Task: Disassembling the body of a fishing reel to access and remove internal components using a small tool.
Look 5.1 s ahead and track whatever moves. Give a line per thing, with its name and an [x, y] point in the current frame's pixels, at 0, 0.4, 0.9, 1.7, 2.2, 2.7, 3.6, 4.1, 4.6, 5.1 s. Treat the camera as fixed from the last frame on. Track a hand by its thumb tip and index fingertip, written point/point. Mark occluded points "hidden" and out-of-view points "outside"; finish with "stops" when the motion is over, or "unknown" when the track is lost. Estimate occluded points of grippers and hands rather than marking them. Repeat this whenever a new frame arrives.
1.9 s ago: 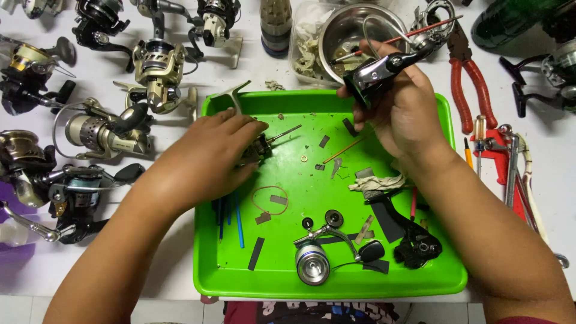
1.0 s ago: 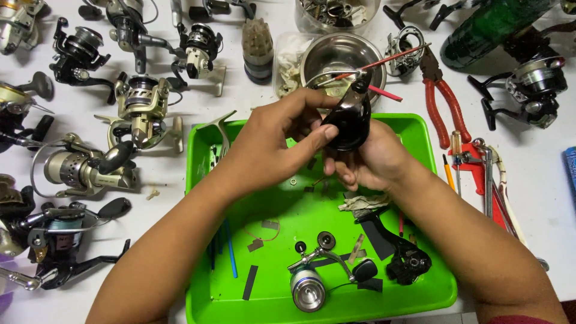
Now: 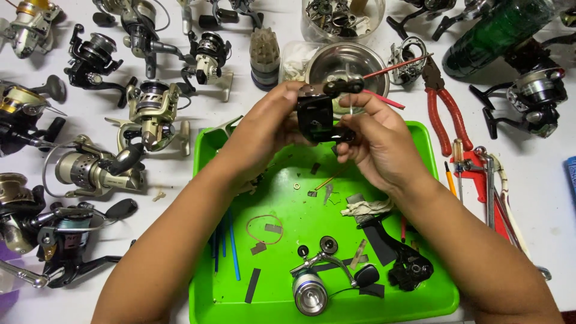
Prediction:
black reel rotor with bail wire: [322, 115] [307, 124] [311, 128] [309, 128] [310, 126] [327, 123] [322, 119] [329, 160] [330, 169] [337, 132]
left hand: [294, 96]/[310, 95] [296, 92]/[322, 103] [300, 98]/[323, 104] [303, 100]/[323, 102] [301, 99]/[306, 108] [330, 152]/[333, 98] [335, 149]/[329, 95] [343, 189]/[338, 138] [341, 199]/[337, 156] [342, 157]/[334, 113]
right hand: [344, 119]/[344, 104] [334, 126]/[353, 92] [313, 143]/[318, 128] [316, 140]/[317, 134] [316, 150]/[329, 125] [359, 119]/[355, 106] [362, 102]/[353, 81] [401, 87]/[362, 84] [361, 120]/[361, 78] [358, 156]/[343, 104]

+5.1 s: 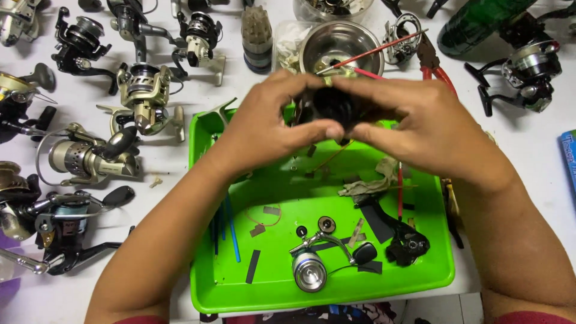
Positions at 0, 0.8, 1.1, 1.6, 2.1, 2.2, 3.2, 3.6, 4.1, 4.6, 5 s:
black reel rotor with bail wire: [331, 108] [374, 29] outside [309, 4] [314, 19] [313, 20] [305, 3] stops
thin wooden stick: [401, 186] [401, 186] [401, 186] [401, 186] hidden hidden [420, 130] [422, 141] [434, 81] [391, 69] [364, 63]
crumpled white tissue: [370, 184] [370, 184] [370, 184] [370, 184] [370, 184] [370, 184] [366, 160] [367, 159] [353, 183] stops
left hand: [337, 132]/[328, 89] outside/[408, 6] outside outside outside outside/[320, 1] outside outside outside outside outside
right hand: [354, 132]/[337, 79] [396, 50]/[418, 15] [400, 17]/outside [402, 39]/[388, 25] [401, 196]/[407, 190] [399, 196]/[403, 188] [435, 130]/[429, 117] [465, 139]/[440, 128] [480, 61]/[466, 71] [371, 75]/[368, 67] [352, 63]/[352, 58]

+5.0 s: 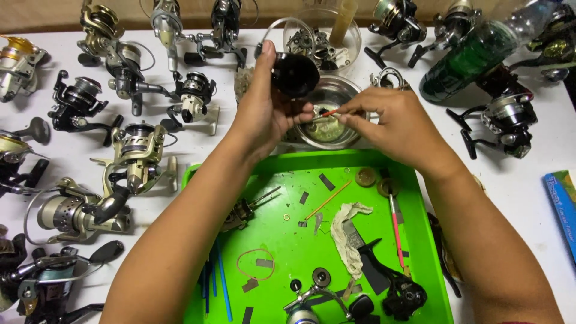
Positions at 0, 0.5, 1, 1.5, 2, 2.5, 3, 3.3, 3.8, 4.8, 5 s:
black reel rotor with bail wire: [294, 74] [298, 86] [295, 82] [299, 84] [302, 87] [313, 96] [324, 100] [332, 99] [335, 97] [323, 118] [321, 118]
thin wooden stick: [351, 123] [327, 113] [349, 90] [385, 94] [395, 96] [388, 96] [391, 96] [402, 93] [415, 86] [393, 103] [386, 111]
left hand: [269, 46]/[309, 67] [284, 55]/[310, 79] [288, 53]/[312, 69] [286, 57]/[292, 78] [284, 59]/[308, 72] [309, 70]/[314, 74] [318, 78]/[333, 78] [324, 88]/[337, 81] [324, 88]/[334, 77] [326, 134]/[319, 100] [323, 131]/[323, 102]
right hand: [340, 121]/[340, 116] [337, 113]/[333, 106] [373, 59]/[364, 68] [409, 80]/[403, 75] [434, 76]/[424, 68] [400, 94]/[395, 83] [407, 91]/[402, 86] [416, 89]/[412, 86] [432, 80]/[426, 76] [375, 108]/[390, 98] [367, 115]/[383, 105]

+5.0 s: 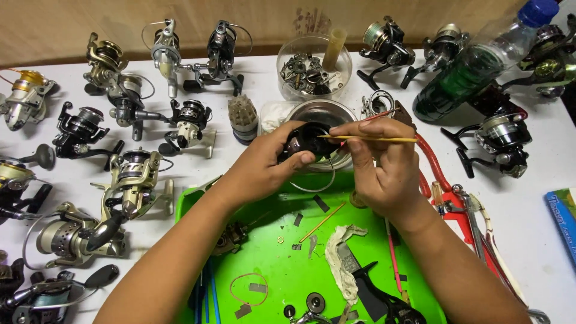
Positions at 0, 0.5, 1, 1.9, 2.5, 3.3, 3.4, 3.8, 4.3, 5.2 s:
thin wooden stick: [369, 139] [366, 142] [367, 144] [352, 153] [352, 153] [356, 156] [357, 157] [363, 155] [349, 156] [352, 155]
left hand: [311, 156]/[312, 127] [314, 153]/[314, 134] [322, 170]/[318, 127] [325, 172]/[322, 129] [323, 173]/[322, 129] [325, 173]/[323, 129] [324, 173]/[323, 129] [320, 174]/[321, 131] stops
right hand: [353, 141]/[367, 132] [353, 142]/[361, 129] [352, 146]/[359, 133] [334, 150]/[339, 150] [330, 152]/[336, 151] [333, 153]/[338, 153] [335, 152]/[338, 153] [341, 151]/[345, 151] [332, 153]/[335, 155] [332, 153]/[336, 151]

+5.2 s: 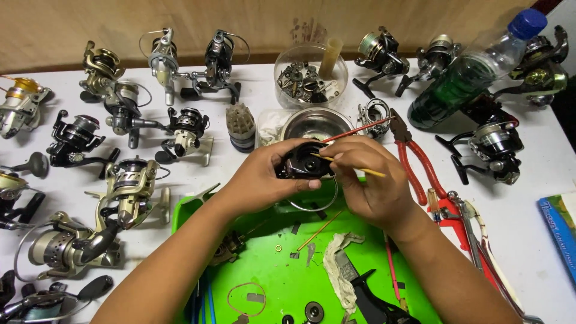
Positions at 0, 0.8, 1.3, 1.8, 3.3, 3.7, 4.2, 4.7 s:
thin wooden stick: [349, 165] [351, 165] [357, 166] [353, 172] [346, 177] [349, 174] [346, 180] [347, 181]
left hand: [316, 186]/[316, 142] [312, 183]/[313, 140] [313, 185]/[314, 138] [316, 186]/[318, 141] [315, 195]/[318, 147] [317, 196]/[321, 153] [317, 198]/[321, 156] [316, 198]/[319, 150]
right hand: [330, 163]/[334, 161] [332, 160]/[335, 161] [338, 161]/[341, 163] [333, 166]/[339, 171] [325, 171]/[328, 175] [330, 169]/[333, 172] [326, 174]/[330, 178] [326, 174]/[330, 179]

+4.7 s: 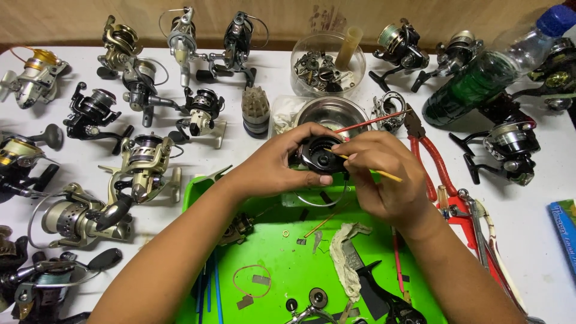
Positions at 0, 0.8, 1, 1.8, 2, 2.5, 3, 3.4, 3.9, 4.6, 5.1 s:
left hand: [330, 182]/[336, 136] [329, 183]/[338, 138] [329, 182]/[338, 136] [333, 188]/[335, 138] [334, 188]/[335, 142] [332, 186]/[333, 139] [332, 189]/[333, 142] [329, 189]/[333, 141] [329, 190]/[324, 141] [332, 189]/[334, 134] [331, 190]/[334, 134]

